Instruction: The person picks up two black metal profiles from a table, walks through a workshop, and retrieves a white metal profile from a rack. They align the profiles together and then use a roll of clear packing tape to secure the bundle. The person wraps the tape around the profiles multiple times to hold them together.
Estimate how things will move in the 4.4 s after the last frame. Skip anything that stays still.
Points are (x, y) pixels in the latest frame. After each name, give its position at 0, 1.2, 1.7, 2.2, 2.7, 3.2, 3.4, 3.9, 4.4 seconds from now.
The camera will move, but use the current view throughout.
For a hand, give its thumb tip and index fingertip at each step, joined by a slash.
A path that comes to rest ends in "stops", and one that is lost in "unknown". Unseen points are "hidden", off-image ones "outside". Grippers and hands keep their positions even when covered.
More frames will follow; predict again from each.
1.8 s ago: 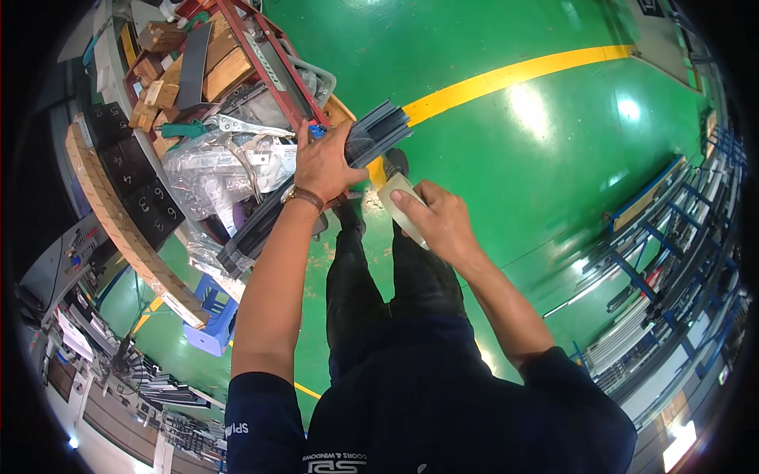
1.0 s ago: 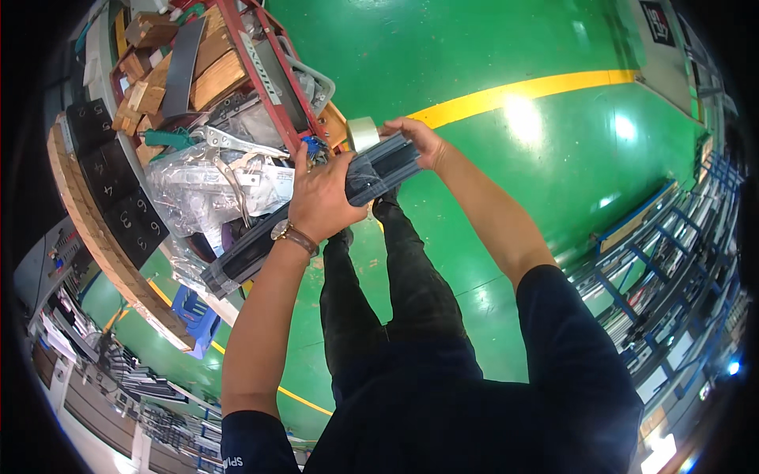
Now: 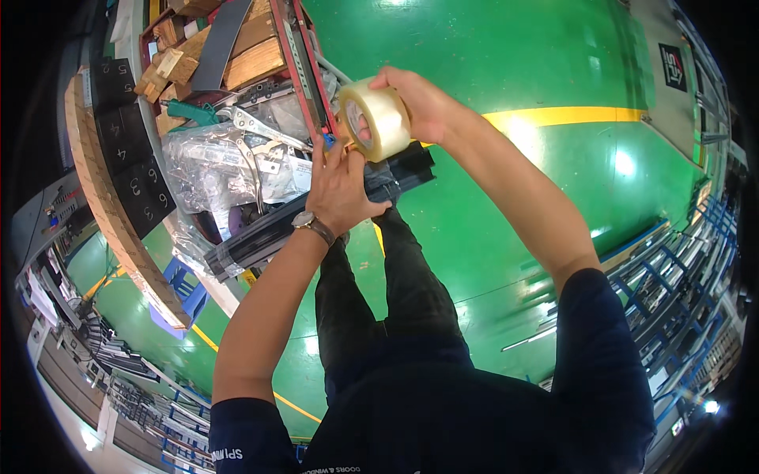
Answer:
bundle of black and white metal profiles: (311, 217) (313, 211) (317, 210) (311, 218) (309, 217) (309, 213) (310, 210) (310, 209) (322, 196)
roll of clear packing tape: (374, 120) (439, 301) (400, 210) (370, 140) (365, 107) (416, 251) (417, 246) (418, 256) (409, 217)
left hand: (383, 200)/(363, 147) (389, 202)/(364, 161) (380, 211)/(365, 166) (381, 214)/(367, 171) (382, 214)/(365, 169) (386, 210)/(368, 161) (379, 209)/(370, 159) (379, 206)/(369, 156) (393, 198)/(375, 144)
right hand: (369, 80)/(355, 99) (431, 270)/(427, 288) (398, 184)/(386, 188) (351, 98)/(349, 127) (367, 67)/(359, 80) (421, 224)/(409, 237) (402, 203)/(394, 227) (407, 228)/(404, 240) (385, 200)/(394, 198)

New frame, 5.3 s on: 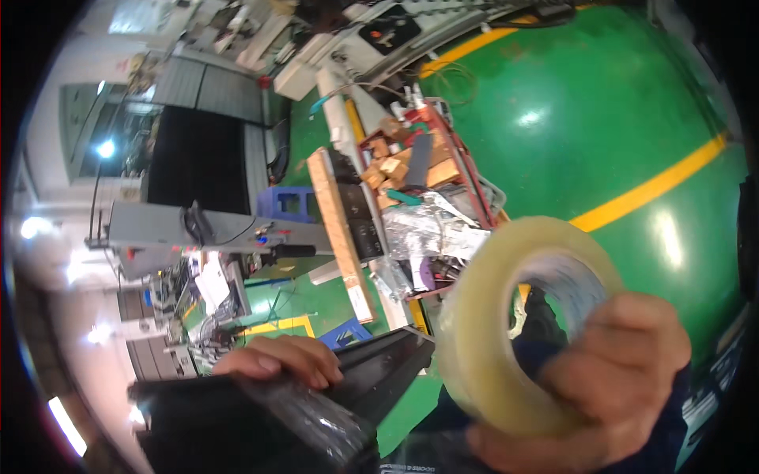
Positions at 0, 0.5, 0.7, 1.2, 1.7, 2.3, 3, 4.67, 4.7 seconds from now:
bundle of black and white metal profiles: (314, 403) (277, 421) (263, 415) (302, 418) (388, 468) (359, 451) outside (348, 434) (348, 433)
roll of clear packing tape: (534, 326) (420, 403) (385, 410) (430, 241) (440, 198) (459, 180) (446, 209) stops
left hand: (247, 401)/(283, 372) (204, 428)/(219, 417) (201, 411)/(213, 400) (250, 431)/(245, 408) outside (320, 472)/(321, 458) outside (332, 455)/(340, 439) (333, 454)/(342, 439)
right hand: (479, 409)/(477, 417) outside (348, 466)/outside (429, 245)/(411, 231) (447, 216)/(437, 185) (448, 191)/(451, 179) outside (339, 447)/(347, 432) (339, 449)/(345, 433)

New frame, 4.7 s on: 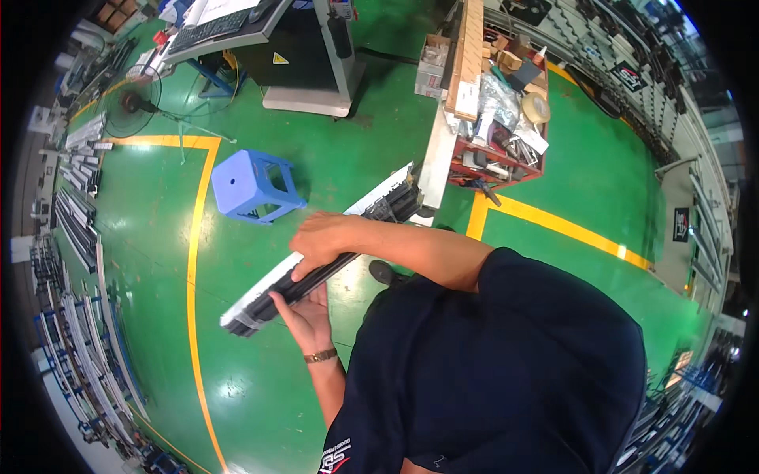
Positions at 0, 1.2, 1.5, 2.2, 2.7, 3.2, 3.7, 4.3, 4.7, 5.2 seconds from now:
bundle of black and white metal profiles: (323, 256) (219, 180) (196, 175) (160, 181) (136, 188) (126, 196) (140, 195) (201, 173) (193, 169) (174, 190)
left hand: (269, 294)/(288, 271) (212, 187)/(230, 191) (186, 180)/(209, 179) (148, 188)/(170, 168) (112, 216)/(121, 188) (105, 208)/(119, 178) (117, 200)/(131, 178) (140, 187)/(160, 181) (162, 172)/(177, 169) (147, 181)/(165, 172)
right hand: (300, 279)/(314, 255) (227, 165)/(247, 161) (203, 172)/(221, 161) (168, 193)/(178, 176) (158, 174)/(170, 186) (155, 177)/(155, 191) (169, 177)/(167, 183) (196, 151)/(193, 161) (187, 154)/(184, 166) (160, 178)/(167, 199)

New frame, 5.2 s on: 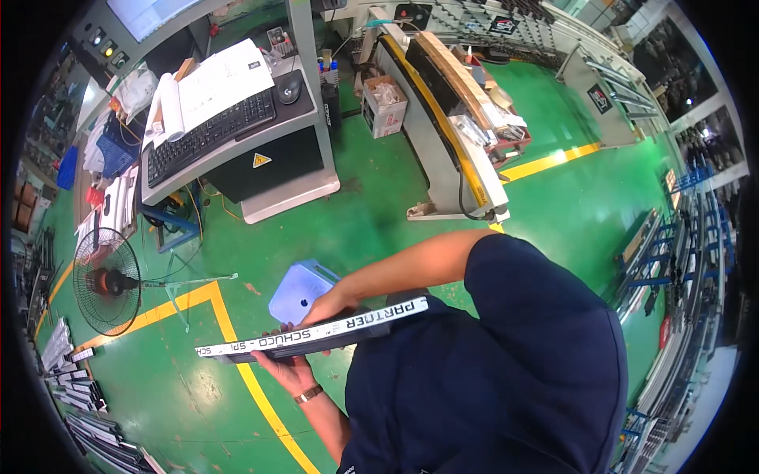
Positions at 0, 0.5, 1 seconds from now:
bundle of black and white metal profiles: (311, 335) (309, 319) (333, 256)
left hand: (251, 353)/(261, 329) (284, 323)/(287, 313) (308, 252)/(315, 253)
right hand: (292, 332)/(312, 351) (339, 315)/(341, 304) (354, 242)/(356, 241)

